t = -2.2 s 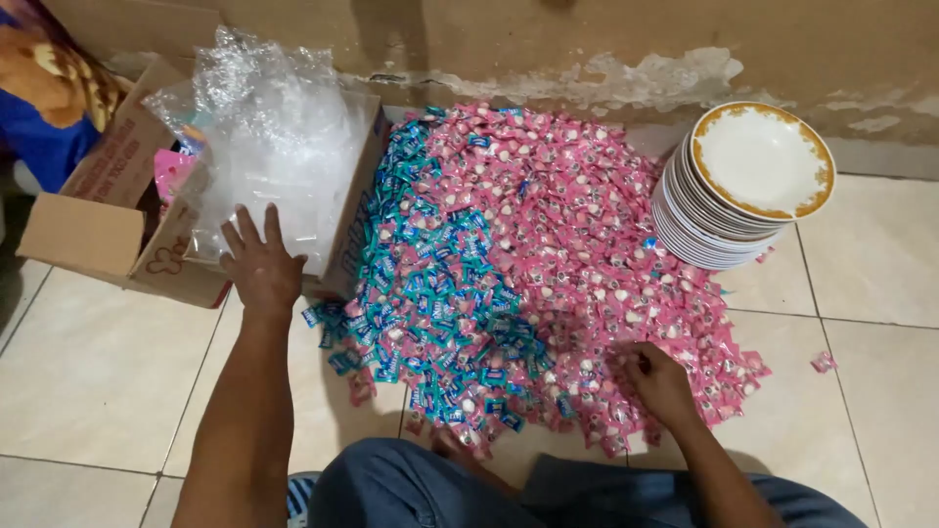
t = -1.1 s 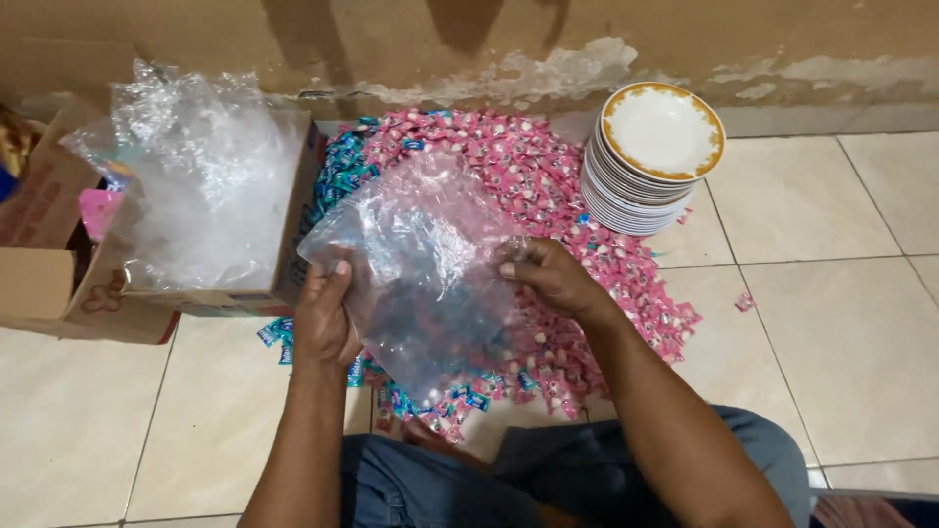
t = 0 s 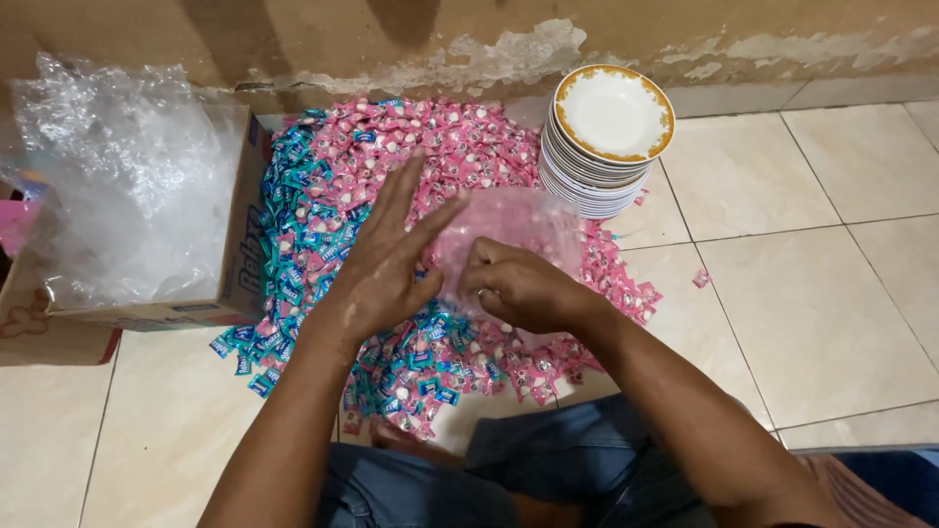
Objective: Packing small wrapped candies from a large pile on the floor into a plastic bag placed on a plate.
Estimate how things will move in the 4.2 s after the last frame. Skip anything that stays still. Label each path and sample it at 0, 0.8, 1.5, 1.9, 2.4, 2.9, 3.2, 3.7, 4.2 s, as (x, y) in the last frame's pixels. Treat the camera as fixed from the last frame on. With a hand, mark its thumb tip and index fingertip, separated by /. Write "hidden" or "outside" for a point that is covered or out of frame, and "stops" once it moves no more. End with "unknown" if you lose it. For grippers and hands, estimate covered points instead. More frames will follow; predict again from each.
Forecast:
clear plastic bag: (506, 249) (351, 257) (368, 283) (362, 287) (371, 283) (368, 268) (380, 264) (361, 260) (389, 268)
white plate with gold rim: (613, 114) (613, 114) (613, 114) (613, 112) (624, 104) (533, 306) (480, 337) (419, 326) (422, 308)
left hand: (440, 263)/(469, 191) (395, 383)/(391, 386) (356, 310)/(354, 309) (355, 296)/(352, 300) (364, 287)/(364, 299) (390, 267)/(386, 281) (422, 291)/(407, 300) (442, 325)/(432, 327) (366, 313)/(315, 320)
right hand: (482, 292)/(466, 297) (411, 298)/(374, 271) (425, 308)/(417, 275) (647, 138)/(670, 154) (655, 134)/(660, 132) (584, 290)/(575, 275) (525, 324)/(521, 293) (469, 342)/(468, 317) (468, 341)/(476, 315)

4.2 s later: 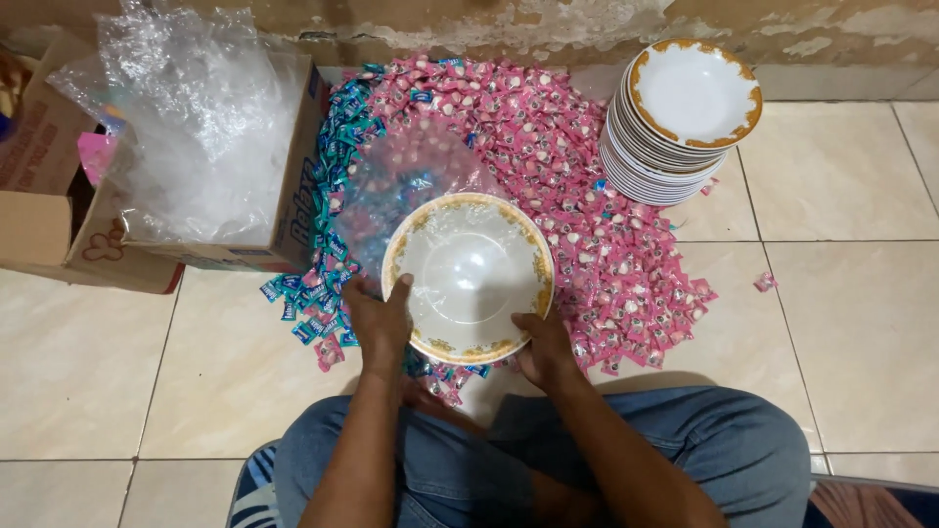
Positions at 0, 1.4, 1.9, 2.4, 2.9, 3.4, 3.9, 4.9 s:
clear plastic bag: (437, 235) (428, 242) (458, 284) (458, 316) (456, 310) (456, 315) (456, 308) (460, 291)
white plate with gold rim: (468, 279) (426, 250) (423, 281) (442, 301) (435, 312) (441, 326) (444, 317) (447, 295)
left hand: (412, 276)/(362, 277) (368, 258)/(370, 258) (505, 335)/(508, 331) (506, 336)/(464, 298) (436, 296)/(446, 287) (470, 277)/(451, 271) (445, 288)/(453, 291) (458, 278)/(457, 261)
right hand: (510, 317)/(521, 291) (491, 194)/(480, 210) (475, 258)/(478, 265) (476, 293)/(507, 266) (484, 293)/(479, 293) (502, 263)/(488, 263) (491, 275)/(486, 260) (486, 319)/(476, 308)

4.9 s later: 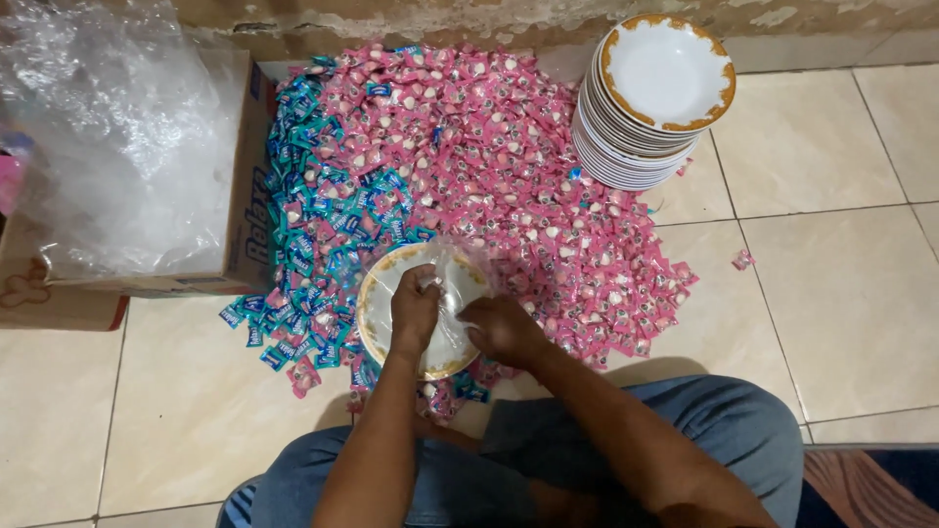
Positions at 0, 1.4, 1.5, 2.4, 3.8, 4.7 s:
right hand: (467, 328)/(456, 317) (598, 265)/(588, 251) (559, 259)/(558, 249) (566, 293)/(556, 266) (560, 314)/(582, 282) (630, 259)/(616, 249)

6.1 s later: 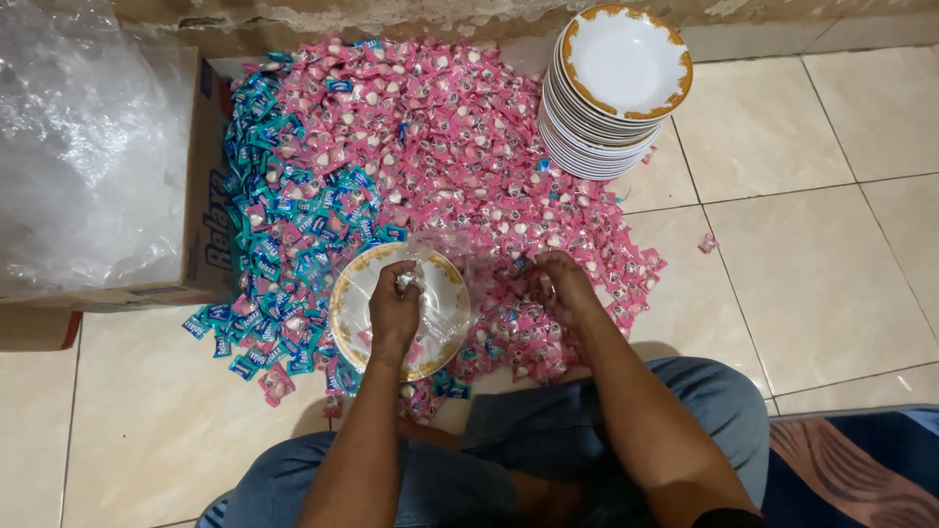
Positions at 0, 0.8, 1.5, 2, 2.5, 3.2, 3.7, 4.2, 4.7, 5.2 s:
handful of pink candies: (540, 282) (444, 281) hidden hidden hidden hidden hidden hidden hidden hidden
handful of pink candies: hidden hidden hidden (574, 276) (557, 263) (542, 269) (559, 263) (449, 266) hidden hidden
right hand: (542, 263)/(540, 258) (435, 256)/(444, 253) (538, 293)/(534, 276) (577, 259)/(567, 246) (564, 258)/(571, 253) (529, 272)/(532, 264) (551, 261)/(558, 244) (444, 243)/(445, 238) (575, 296)/(611, 264) (565, 266)/(569, 253)

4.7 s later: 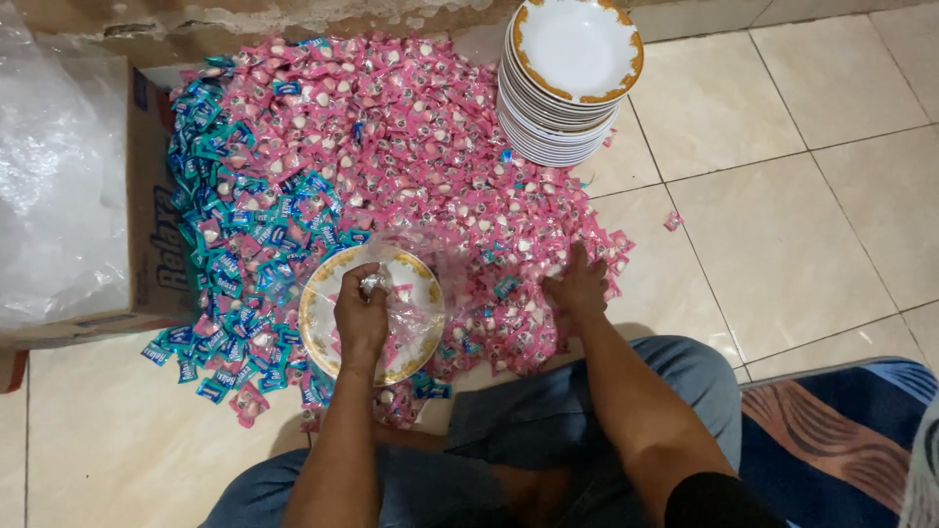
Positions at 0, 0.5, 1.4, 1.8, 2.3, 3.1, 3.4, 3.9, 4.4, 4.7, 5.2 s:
handful of pink candies: hidden (542, 255) (527, 245) (527, 246) (517, 244) (526, 246) (506, 264) (402, 263) hidden hidden hidden
handful of pink candies: hidden hidden hidden hidden hidden hidden hidden hidden hidden (531, 249) (539, 232)
right hand: (544, 282)/(577, 247) (531, 253)/(533, 239) (551, 217)/(524, 232) (510, 259)/(521, 227) (507, 234)/(512, 237) (509, 253)/(511, 238) (503, 265)/(498, 257) (393, 272)/(400, 247) (516, 247)/(541, 212) (533, 245)/(531, 234) (563, 216)/(535, 208)

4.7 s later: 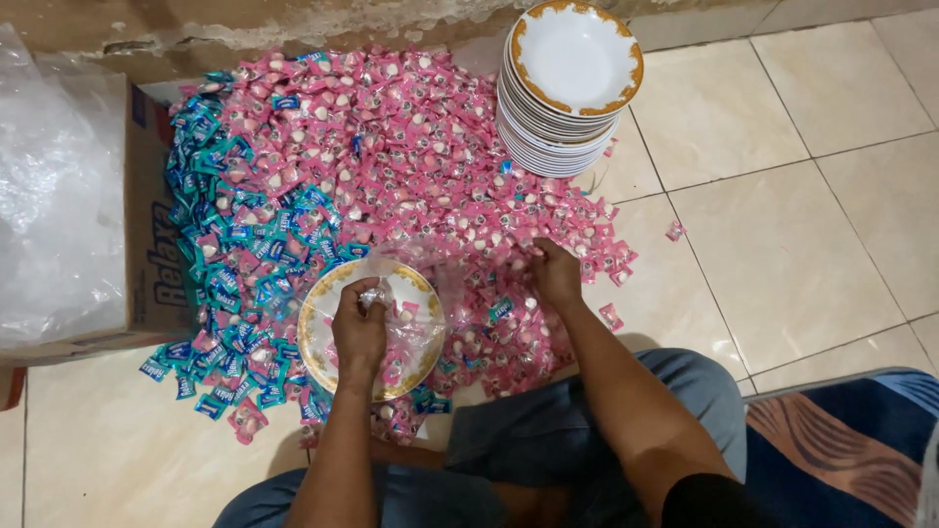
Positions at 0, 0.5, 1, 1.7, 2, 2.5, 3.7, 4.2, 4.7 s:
handful of pink candies: (533, 260) (540, 245) (526, 263) (512, 259) (407, 285) hidden hidden hidden hidden
handful of pink candies: hidden hidden hidden hidden hidden hidden (533, 249) (524, 260) (522, 269)
right hand: (534, 255)/(532, 244) (565, 229)/(536, 221) (546, 242)/(521, 230) (535, 238)/(505, 223) (403, 279)/(395, 259) (507, 267)/(533, 239) (555, 241)/(542, 236) (504, 271)/(528, 235) (515, 272)/(518, 261)

